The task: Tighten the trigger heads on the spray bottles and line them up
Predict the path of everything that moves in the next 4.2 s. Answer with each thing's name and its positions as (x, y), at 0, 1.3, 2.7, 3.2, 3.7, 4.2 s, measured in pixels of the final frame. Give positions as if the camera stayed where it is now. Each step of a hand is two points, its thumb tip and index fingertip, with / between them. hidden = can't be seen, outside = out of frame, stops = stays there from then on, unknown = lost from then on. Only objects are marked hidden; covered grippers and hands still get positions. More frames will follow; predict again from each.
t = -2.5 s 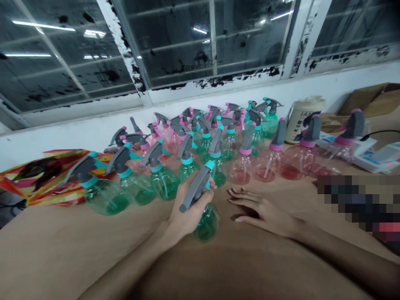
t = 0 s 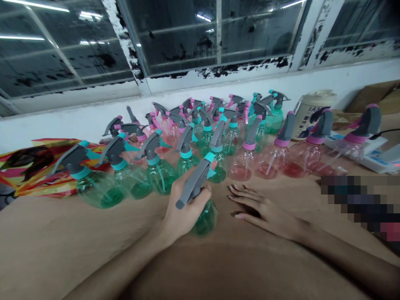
left hand: (206, 186)/(207, 188) (207, 185)/(210, 185) (207, 187)/(210, 183) (210, 186)/(212, 179) (210, 190)/(214, 185) (215, 191)/(207, 166)

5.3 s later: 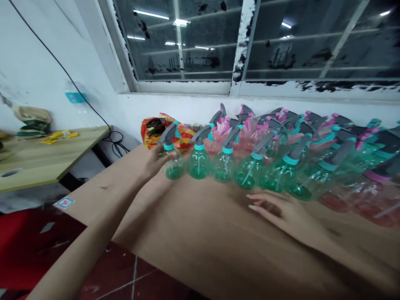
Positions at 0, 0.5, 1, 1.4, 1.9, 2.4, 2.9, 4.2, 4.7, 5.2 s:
green spray bottle with grey trigger head: (172, 157) (174, 156) (176, 154) (176, 148) stops
green spray bottle with grey trigger head: (199, 157) (199, 157) (198, 157) (197, 166) (245, 226) (334, 241) (326, 214) stops
right hand: (254, 206)/(248, 201) (202, 167)/(207, 149) (193, 159)/(205, 142) (191, 170)/(202, 153) (245, 239)/(247, 221) (348, 286)/(327, 225) (328, 228)/(312, 209) (325, 229)/(310, 209) stops

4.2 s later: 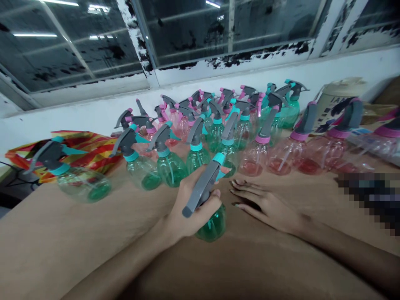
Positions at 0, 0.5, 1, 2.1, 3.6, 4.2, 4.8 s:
left hand: (218, 191)/(228, 176) (217, 190)/(228, 173) (216, 191)/(226, 177) (214, 189)/(224, 171) (216, 190)/(220, 179) (215, 190)/(222, 182) (214, 186)/(217, 174)

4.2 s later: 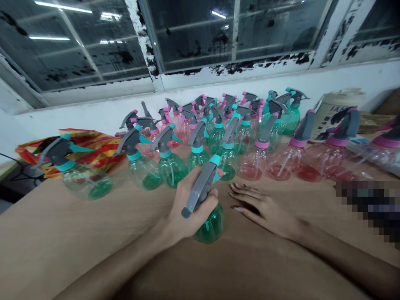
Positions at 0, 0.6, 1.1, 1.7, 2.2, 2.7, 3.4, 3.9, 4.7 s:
green spray bottle with grey trigger head: (206, 212) (207, 210) (207, 211) (206, 212) (207, 210) (207, 210) (206, 212) (206, 212) (175, 227)
left hand: (214, 191)/(221, 183) (213, 187)/(217, 175) (214, 190)/(220, 170) (217, 185)/(219, 184) (215, 185)/(218, 172) (214, 187)/(216, 171) (217, 186)/(218, 185) (224, 191)/(214, 166) (178, 225)/(173, 209)

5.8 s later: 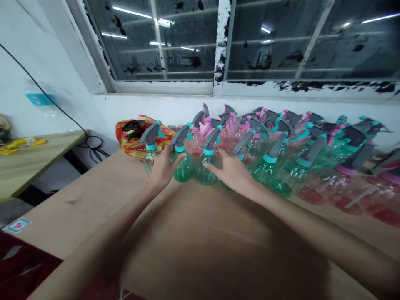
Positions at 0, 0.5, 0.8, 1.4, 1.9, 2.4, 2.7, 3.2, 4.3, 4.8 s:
green spray bottle with grey trigger head: (208, 162) (207, 162) (204, 175) (233, 274) (262, 250) (273, 214) (278, 209) (284, 210) (286, 214) (290, 212)
left hand: (185, 154)/(179, 148) (174, 184)/(166, 160) (178, 231)/(174, 190) (262, 257)/(250, 208) (283, 232)/(299, 206) (282, 196)/(298, 176) (289, 191)/(306, 177) (301, 192)/(303, 189) (298, 196)/(306, 193) (307, 195)/(313, 185)
right hand: (206, 164)/(214, 146) (199, 160)/(208, 146) (196, 174)/(208, 160) outside/(230, 249) (276, 291)/(266, 228) (297, 231)/(286, 210) (294, 228)/(282, 207) stops

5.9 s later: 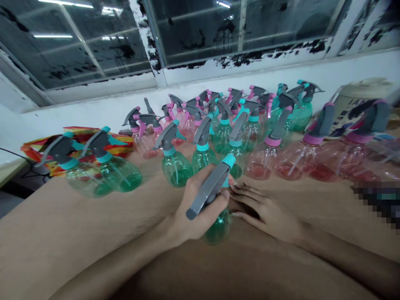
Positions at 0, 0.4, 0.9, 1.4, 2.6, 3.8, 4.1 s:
green spray bottle with grey trigger head: (214, 213) (215, 212) (215, 214) (211, 213) (218, 225) (161, 226) (137, 193)
left hand: (225, 191)/(232, 186) (226, 194)/(240, 177) (223, 195)/(236, 175) (225, 191)/(230, 185) (229, 194)/(235, 192) (166, 220)/(160, 201) (139, 188)/(134, 182)
right hand: (237, 215)/(228, 196) (237, 216)/(228, 196) (237, 215)/(227, 195) (237, 215)/(228, 195) (236, 215)/(227, 197) (237, 216)/(229, 198) (222, 206)/(221, 193)

